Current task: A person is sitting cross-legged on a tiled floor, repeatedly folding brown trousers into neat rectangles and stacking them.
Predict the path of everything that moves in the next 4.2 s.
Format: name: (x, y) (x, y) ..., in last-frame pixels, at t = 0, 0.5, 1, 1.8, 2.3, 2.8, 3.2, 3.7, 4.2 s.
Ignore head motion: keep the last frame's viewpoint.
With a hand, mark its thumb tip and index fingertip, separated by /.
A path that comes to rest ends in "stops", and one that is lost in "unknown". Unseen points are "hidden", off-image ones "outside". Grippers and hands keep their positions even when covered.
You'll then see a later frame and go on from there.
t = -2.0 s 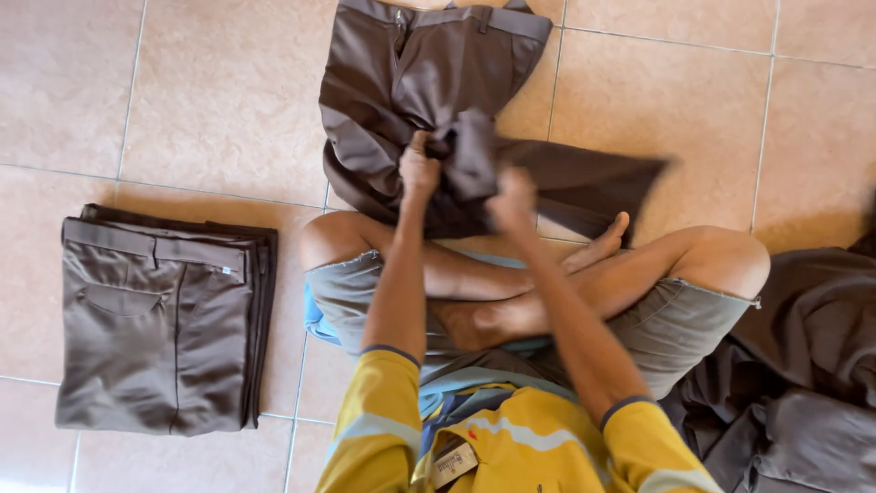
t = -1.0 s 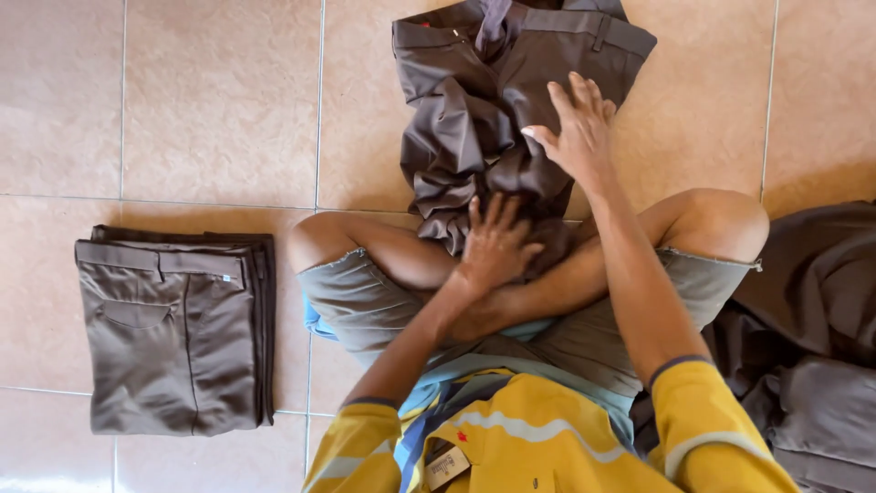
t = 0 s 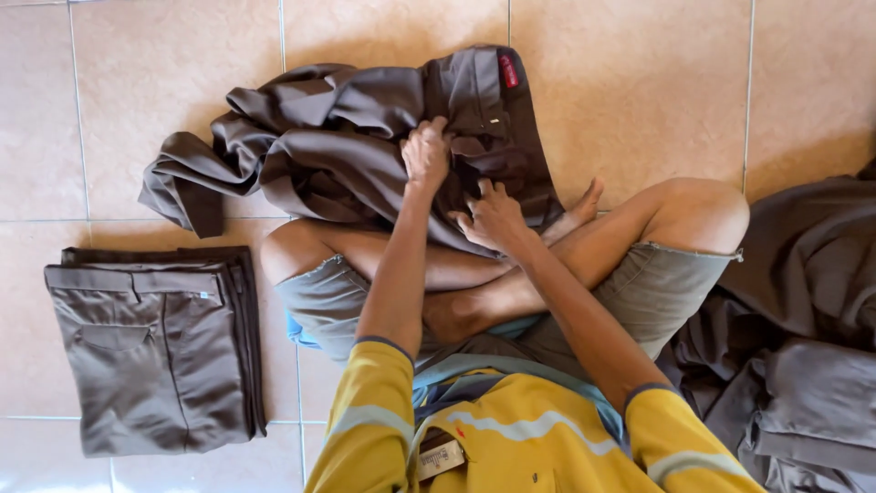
brown trousers: (376, 144) (370, 153) (364, 156) (374, 158) (381, 161) (394, 149) stops
left hand: (448, 132)/(445, 118) (439, 195)/(442, 170) (448, 193)/(428, 167) (375, 133)/(375, 147) (359, 125)/(359, 144) (541, 153)/(543, 146) (518, 153)/(531, 147) (516, 166)/(528, 155) (518, 164)/(530, 156)
right hand: (459, 215)/(469, 197) (535, 129)/(498, 128) (496, 150)/(496, 133) (520, 156)/(526, 145) (494, 221)/(528, 219) (531, 190)/(539, 193) (530, 184)/(530, 181) (530, 183)/(535, 175) (534, 181)/(537, 166)

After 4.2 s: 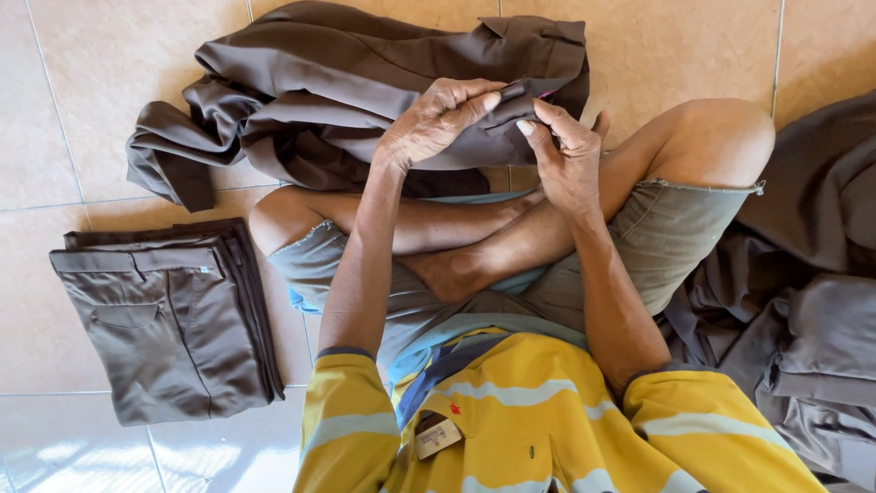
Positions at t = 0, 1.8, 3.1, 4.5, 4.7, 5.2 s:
brown trousers: (363, 96) (534, 22) (388, 53) (400, 22) (403, 19) (422, 17)
left hand: (503, 105)/(518, 96) outside (223, 150)/(217, 145) (220, 156)/(221, 164) (221, 156)/(221, 165) (223, 143)/(193, 193)
right hand: (525, 125)/(528, 108) (631, 29)/outside (537, 51)/(520, 39) (521, 39)/(506, 30) (525, 41)/(519, 35) (494, 35)/(488, 41)

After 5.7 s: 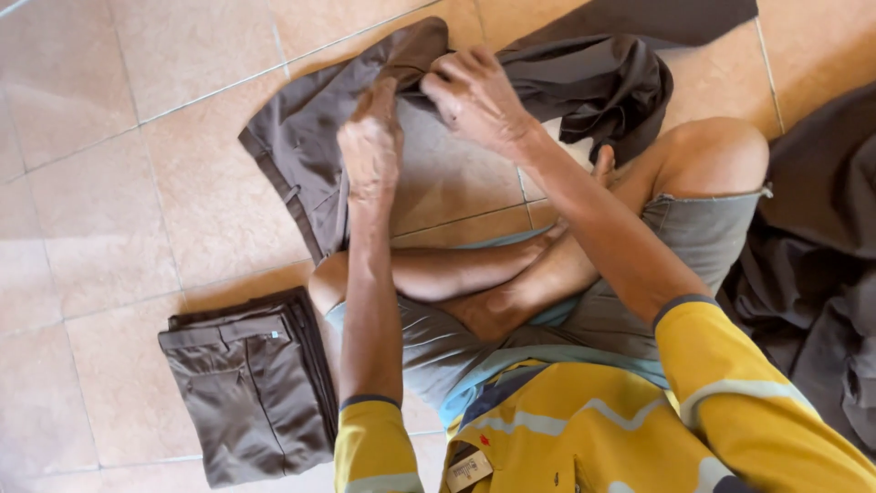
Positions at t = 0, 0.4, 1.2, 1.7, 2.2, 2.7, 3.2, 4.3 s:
brown trousers: (411, 68) (356, 114) (306, 78) (355, 139) (363, 174) (363, 178) (388, 183) (386, 172)
left hand: (384, 93)/(392, 80) (214, 85)/(214, 72) (158, 83)/(151, 65) (231, 186)/(229, 175) (264, 241)/(254, 228) (266, 241)/(256, 228) (275, 231)/(269, 214) (258, 247)/(248, 234)
right hand: (451, 102)/(433, 86) (474, 98)/(482, 89) unknown

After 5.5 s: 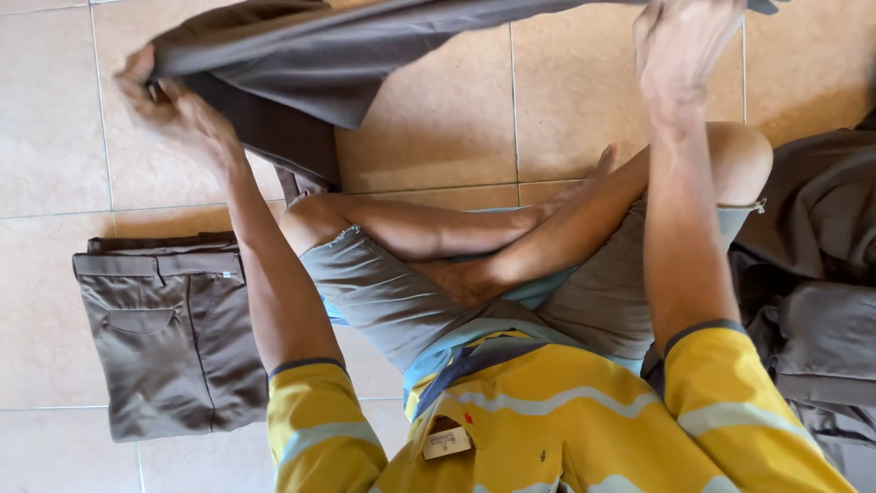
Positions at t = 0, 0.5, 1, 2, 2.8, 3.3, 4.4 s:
brown trousers: (315, 68) (388, 88) (377, 76) (395, 108) (398, 93) (397, 94) (405, 95)
left hand: (177, 101)/(160, 61) (318, 149)/(318, 135) (375, 155)/(354, 120) (392, 164)/(389, 162) (404, 160)/(378, 123) (404, 161)/(377, 124) (426, 159)/(406, 124)

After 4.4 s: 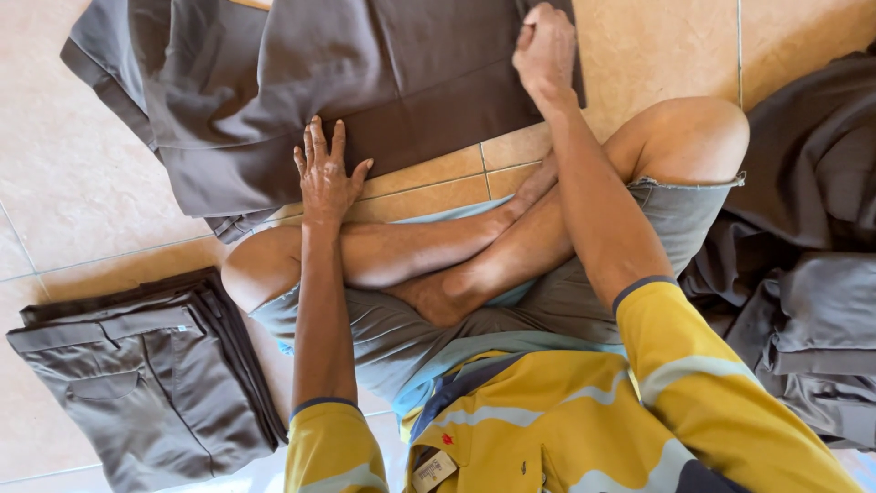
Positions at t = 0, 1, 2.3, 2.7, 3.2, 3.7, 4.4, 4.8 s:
brown trousers: (328, 89) (322, 92) (344, 81) (329, 78) (284, 89) (327, 71) (392, 65) (373, 49)
left hand: (370, 161)/(339, 123) (370, 159)/(338, 124) (370, 164)/(368, 158) (383, 167)/(378, 128) (380, 171)/(376, 148) (394, 175)/(383, 158) (404, 109)/(387, 110) (405, 94)/(401, 97)
right hand: (535, 31)/(529, 27) (479, 45)/(489, 32) (582, 25)/(579, 23) (552, 13)/(538, 6) (422, 30)/(422, 23) (562, 2)/(577, 3) (520, 66)/(553, 26) (549, 35)/(561, 23)

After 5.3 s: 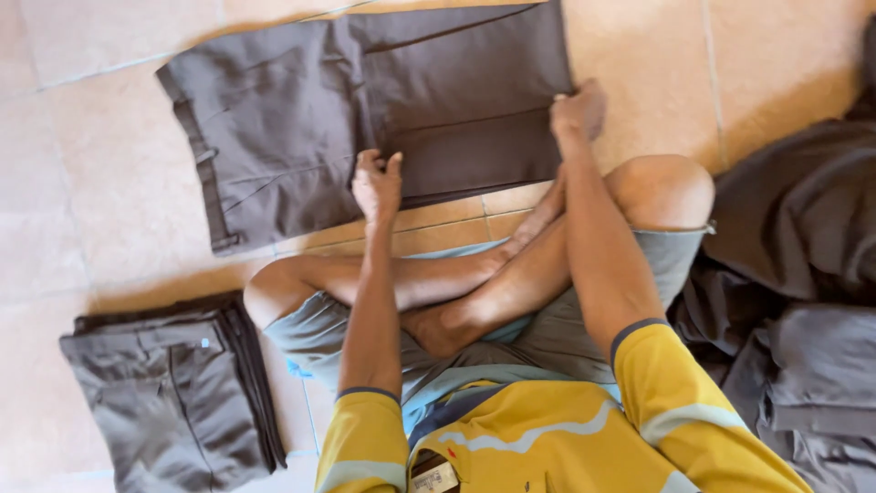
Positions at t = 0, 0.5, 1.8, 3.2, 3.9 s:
brown trousers: (370, 116) (389, 116) (425, 127) (384, 130) (381, 132)
left hand: (398, 156)/(380, 154) (402, 159)/(394, 162) (486, 199)/(462, 178) (317, 174)/(303, 182) (313, 196)/(282, 187)
right hand: (561, 96)/(574, 95) (570, 91)/(596, 86) outside/(619, 3) (487, 114)/(491, 126) (466, 129)/(488, 119)

